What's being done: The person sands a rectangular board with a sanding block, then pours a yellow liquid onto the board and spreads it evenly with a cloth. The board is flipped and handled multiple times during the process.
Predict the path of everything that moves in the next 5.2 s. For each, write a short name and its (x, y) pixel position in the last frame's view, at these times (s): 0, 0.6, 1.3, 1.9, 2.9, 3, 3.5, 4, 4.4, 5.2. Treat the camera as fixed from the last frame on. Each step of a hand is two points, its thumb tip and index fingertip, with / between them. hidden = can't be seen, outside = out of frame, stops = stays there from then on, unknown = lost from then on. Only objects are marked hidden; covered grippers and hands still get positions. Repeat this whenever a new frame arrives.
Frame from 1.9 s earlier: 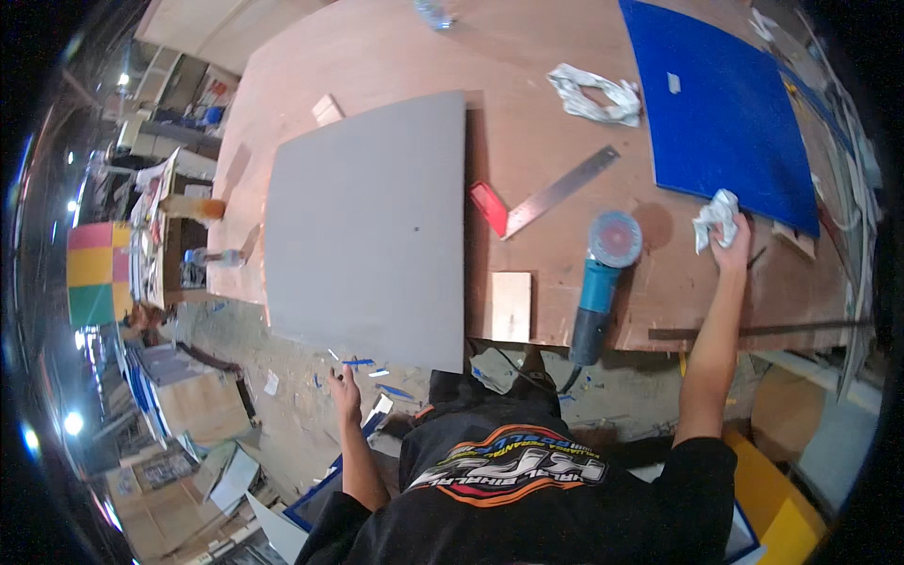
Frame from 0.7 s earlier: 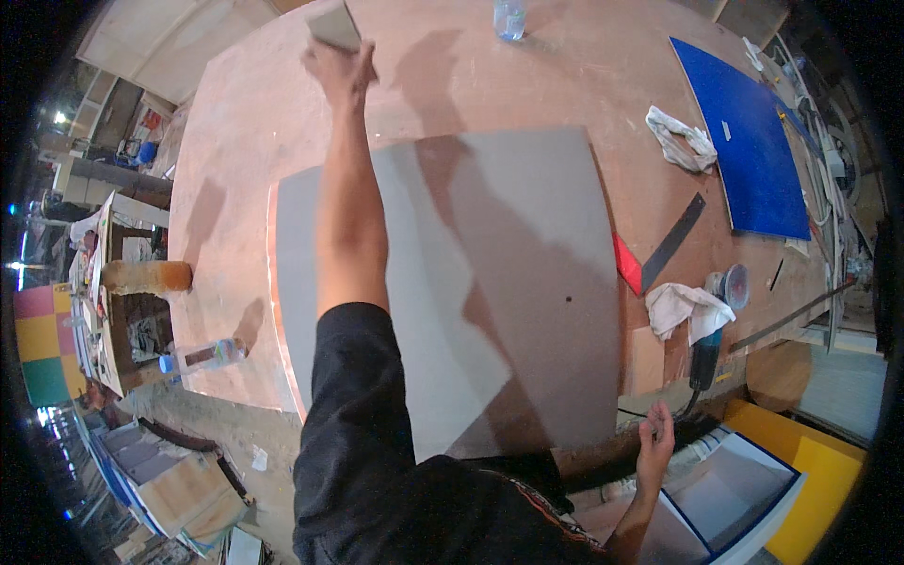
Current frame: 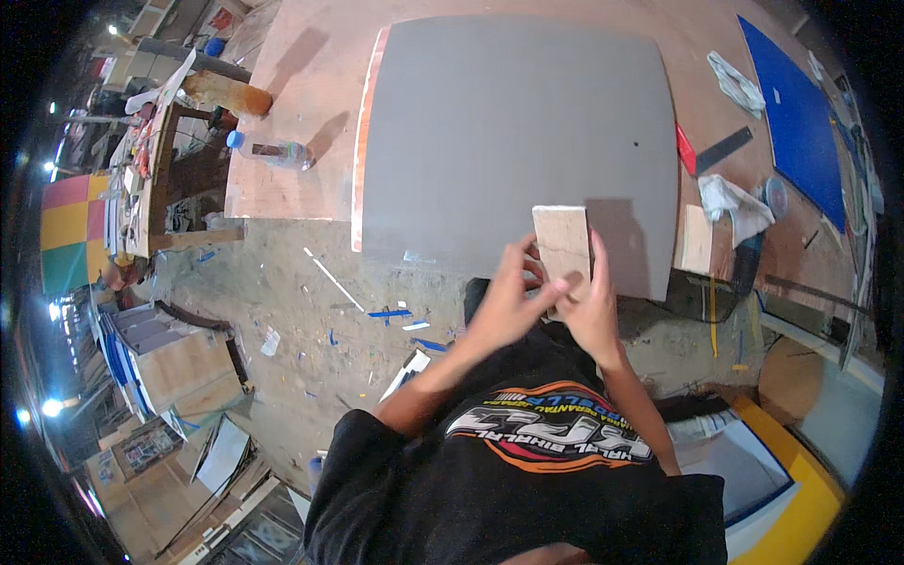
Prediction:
wooden sanding block: (562, 247) (599, 249) (481, 258) (513, 274) (418, 265) (487, 264) (553, 280) (360, 290) (496, 326) (487, 339)
left hand: (564, 288)/(537, 236) (394, 199)/(371, 175) (394, 199)/(373, 181) (393, 196)/(370, 181) (395, 193)/(374, 181) (390, 192)/(369, 182) (389, 191)/(369, 181) (382, 193)/(364, 178) (434, 257)/(455, 247) (446, 250)/(462, 245)
right hand: (556, 287)/(595, 230) (573, 268)/(606, 255) (461, 282)/(483, 265) (484, 289)/(528, 281) (419, 297)/(442, 269) (467, 293)/(501, 274) (491, 283)/(529, 276) (371, 315)/(373, 283) (474, 347)/(509, 327) (461, 352)/(501, 344)

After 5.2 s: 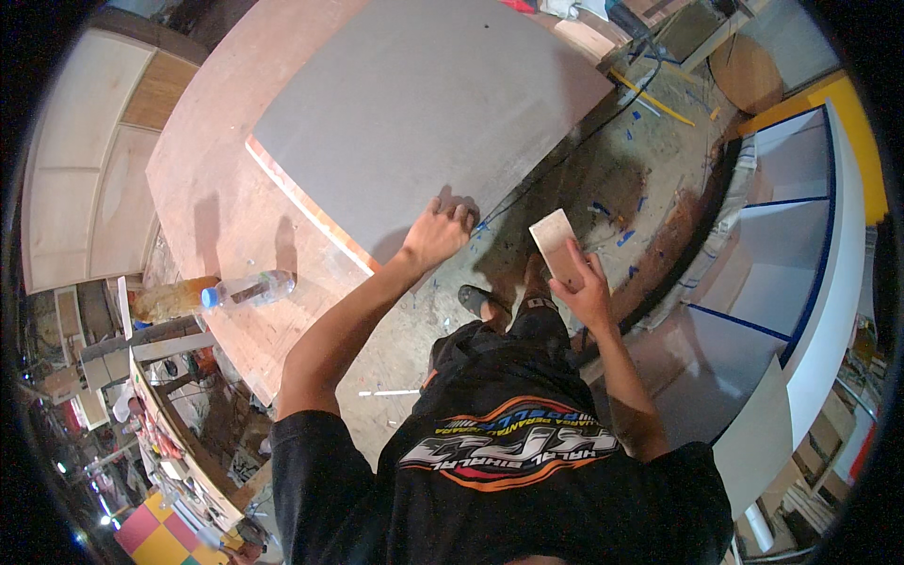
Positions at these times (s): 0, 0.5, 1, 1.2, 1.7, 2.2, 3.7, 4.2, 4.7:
wooden sanding block: (558, 247) (554, 229) (452, 175) (449, 182) stops
left hand: (457, 230)/(463, 214) (430, 225)/(425, 215) (464, 229)/(455, 232) (460, 229)/(452, 232) (459, 235)/(450, 234) (452, 234)/(444, 235) (456, 242)/(448, 245) (450, 239)/(443, 245) (455, 234)/(448, 238)
right hand: (554, 284)/(571, 239) (530, 264)/(565, 215) (479, 198)/(462, 147) (478, 201)/(459, 152) (477, 203)/(456, 156) stops

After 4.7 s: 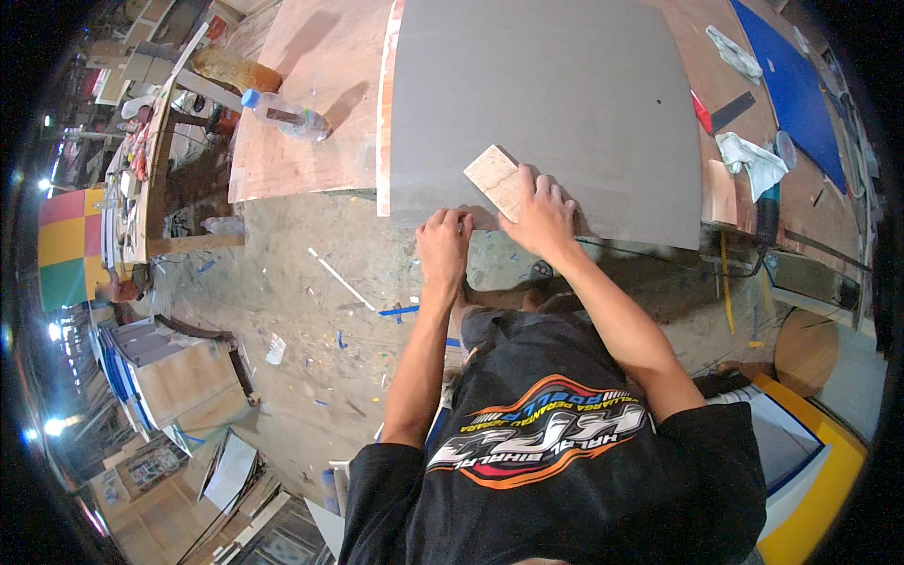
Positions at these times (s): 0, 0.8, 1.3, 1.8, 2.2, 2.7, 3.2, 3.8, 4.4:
wooden sanding block: (499, 179) (497, 180) (504, 179) (504, 180) (504, 179) (502, 179) (505, 178) (440, 233) (437, 230)
left hand: (469, 219)/(463, 215) (381, 279)/(376, 287) (458, 234)/(458, 216) (462, 219)/(465, 213) (449, 216)/(442, 210) (406, 200)/(405, 200) (363, 239)/(371, 256) (344, 264)/(351, 279) (352, 252)/(344, 269)
right hand: (506, 216)/(527, 167) (505, 215)/(527, 165) (512, 216)/(534, 166) (511, 216)/(535, 169) (510, 214)/(535, 167) (507, 215)/(532, 167) (509, 215)/(534, 165) (443, 268)/(471, 219) (415, 271)/(444, 230)

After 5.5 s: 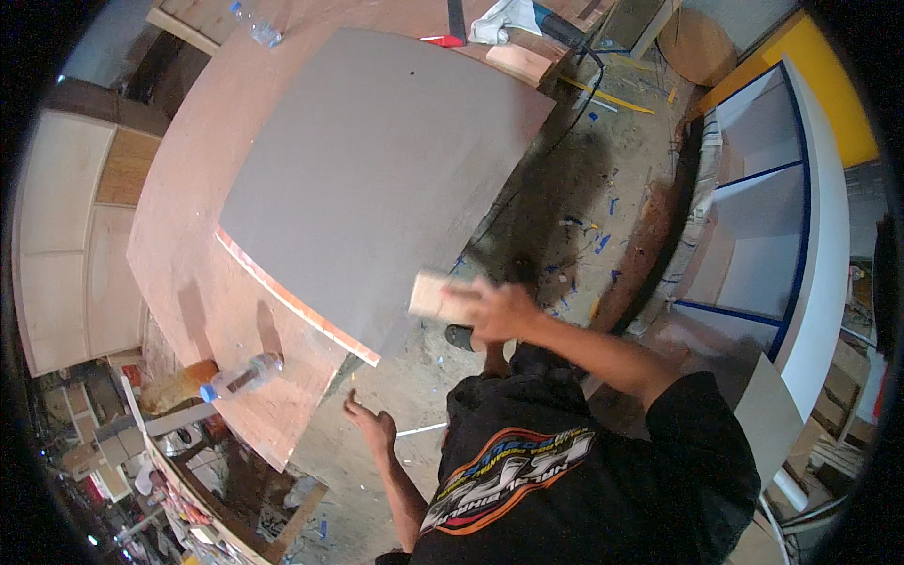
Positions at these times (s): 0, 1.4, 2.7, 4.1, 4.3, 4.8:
wooden sanding block: (444, 298) (425, 57) (408, 74) (320, 191) outside (460, 21)
left hand: (374, 411)/(354, 393) (341, 262)/(318, 259) (343, 326)/(319, 343) (355, 343)/(333, 354) (347, 338)/(327, 347) (319, 363)/(329, 366)
right hand: (484, 310)/(454, 277) (436, 89)/(432, 65) (405, 117)/(404, 93) (349, 173)/(330, 157) (426, 20)/(425, 8) (454, 73)/(452, 54)

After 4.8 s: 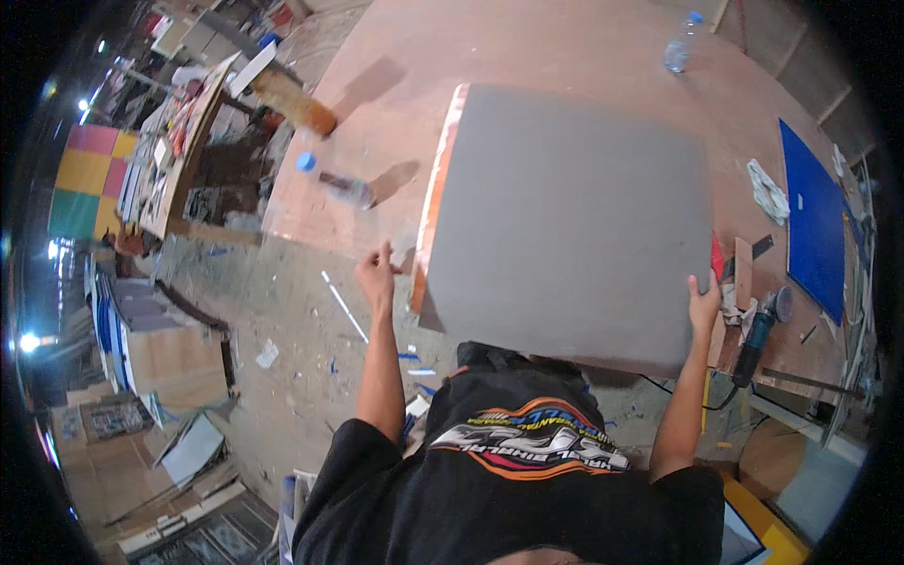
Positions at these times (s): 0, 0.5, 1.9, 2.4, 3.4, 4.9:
left hand: (387, 246)/(388, 252) (427, 249)/(419, 238) (413, 300)/(402, 290) (400, 329)/(370, 312) (416, 278)/(397, 262) (468, 339)/(504, 310)
right hand: (692, 276)/(709, 266) (688, 278)/(705, 266) (676, 331)/(692, 334) (671, 333)/(687, 336) (658, 341)/(664, 342) (311, 487)/(286, 475)

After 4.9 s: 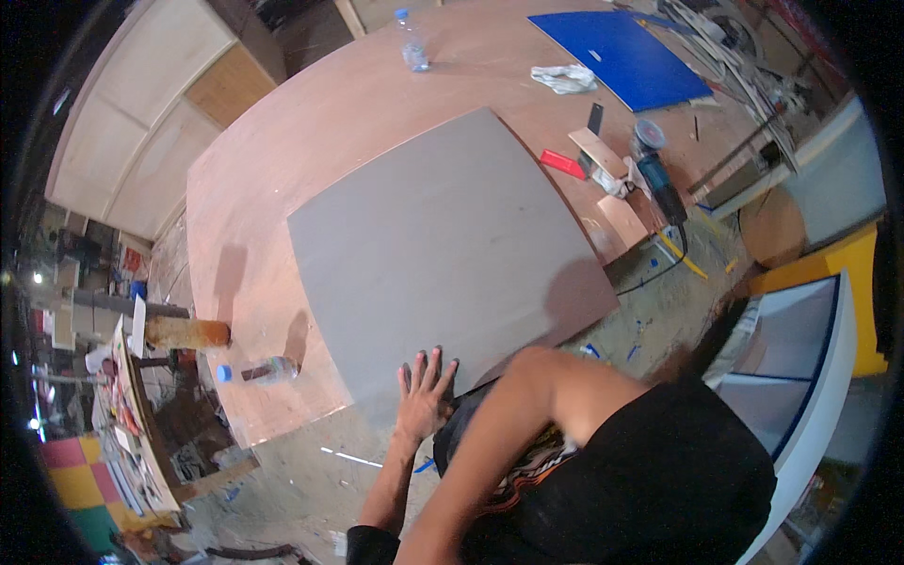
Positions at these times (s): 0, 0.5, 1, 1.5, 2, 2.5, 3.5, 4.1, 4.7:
gray rectangular board: (449, 261) (449, 261) (449, 261) (449, 261) (449, 261) (435, 270) stops
wooden sanding block: (597, 153) (597, 153) (581, 125) (369, 148) (364, 164) (370, 156) stops
crumpled white cloth: (617, 178) (617, 178) (617, 178) (617, 178) (617, 178) (617, 178) (617, 178) (617, 178) (583, 166)
pale plywood block: (621, 220) (621, 220) (621, 220) (621, 220) (621, 220) (621, 220) (621, 220) (577, 162) (555, 142)
try square with red handle: (581, 164) (581, 164) (581, 164) (581, 164) (581, 164) (581, 164) (581, 164) (581, 164) (536, 129)
left hand: (448, 408)/(449, 364) (459, 380)/(435, 345) (491, 333)/(465, 312) (495, 337)/(470, 315) (497, 339)/(471, 317) (357, 360)/(325, 363) (341, 358)/(318, 359) (340, 359)/(319, 364) (347, 362)/(328, 365)
right hand: outside (591, 184)/(594, 178) (575, 149)/(585, 117) (383, 141)/(370, 133) (375, 160)/(362, 152) (560, 214)/(570, 202) (547, 243)/(559, 238) (555, 179)/(553, 160) (531, 172)/(518, 155)

